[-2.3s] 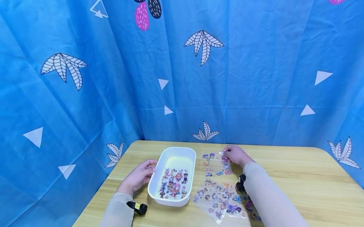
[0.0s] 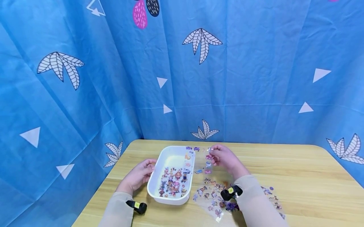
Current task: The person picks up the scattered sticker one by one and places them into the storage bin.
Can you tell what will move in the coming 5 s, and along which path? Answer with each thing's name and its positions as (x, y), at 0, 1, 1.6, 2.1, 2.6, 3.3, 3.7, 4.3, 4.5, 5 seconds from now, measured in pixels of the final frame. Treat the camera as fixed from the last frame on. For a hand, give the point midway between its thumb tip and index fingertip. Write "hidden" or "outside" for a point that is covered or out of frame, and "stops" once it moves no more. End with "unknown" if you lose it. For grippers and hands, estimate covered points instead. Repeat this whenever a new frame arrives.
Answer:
clear sticker sheet with purple and pastel figures: (198, 160) (182, 166) (178, 168) (177, 169) (180, 170) (176, 178) stops
right hand: (208, 152) (193, 158) (191, 161) (190, 162) (190, 163) (193, 162) (195, 161) (200, 164) (203, 165) (205, 171)

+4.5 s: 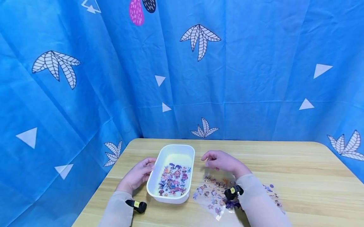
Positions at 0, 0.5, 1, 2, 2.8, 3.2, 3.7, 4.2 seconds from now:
right hand: (202, 164) (204, 169) (205, 177) (206, 179) (206, 176) (207, 176) (206, 172) (209, 168)

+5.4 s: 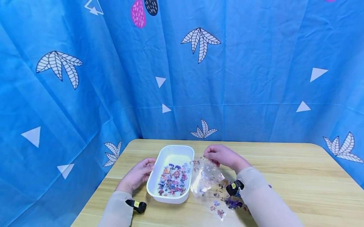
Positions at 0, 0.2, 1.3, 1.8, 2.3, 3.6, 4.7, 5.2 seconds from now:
clear sticker sheet with small cartoon characters: (205, 175) (200, 172) (178, 169) (175, 169) (176, 176) (175, 180) stops
right hand: (203, 158) (201, 156) (190, 157) (185, 159) (183, 161) (188, 161) (204, 168) (207, 177)

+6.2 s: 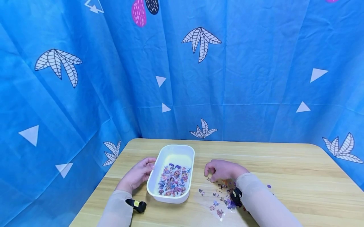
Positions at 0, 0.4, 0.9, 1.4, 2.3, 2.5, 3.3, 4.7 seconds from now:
clear sticker sheet with sparse cartoon figures: (216, 198) (215, 197) (216, 198) (218, 195) (213, 195) (213, 194) (206, 187) (184, 169)
right hand: (207, 180) (207, 180) (208, 180) (209, 178) (209, 177) (210, 177) (209, 170) (196, 159)

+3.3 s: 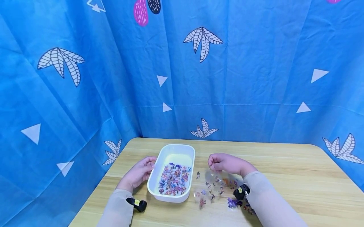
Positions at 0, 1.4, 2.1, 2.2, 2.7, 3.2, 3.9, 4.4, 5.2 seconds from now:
clear sticker sheet with sparse cartoon figures: (207, 187) (185, 168) (177, 169) (175, 170) (175, 173) (175, 175) (176, 178) stops
right hand: (210, 169) (197, 159) (190, 160) (189, 160) (187, 162) (186, 164) (186, 164) (188, 163) (202, 164)

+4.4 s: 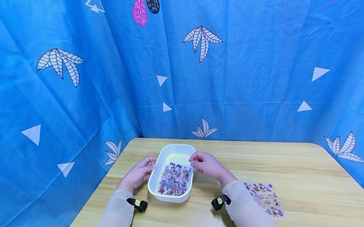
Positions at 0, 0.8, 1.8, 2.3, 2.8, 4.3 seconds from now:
right hand: (188, 164) (202, 164) (232, 167) (240, 167) (244, 176) (249, 183)

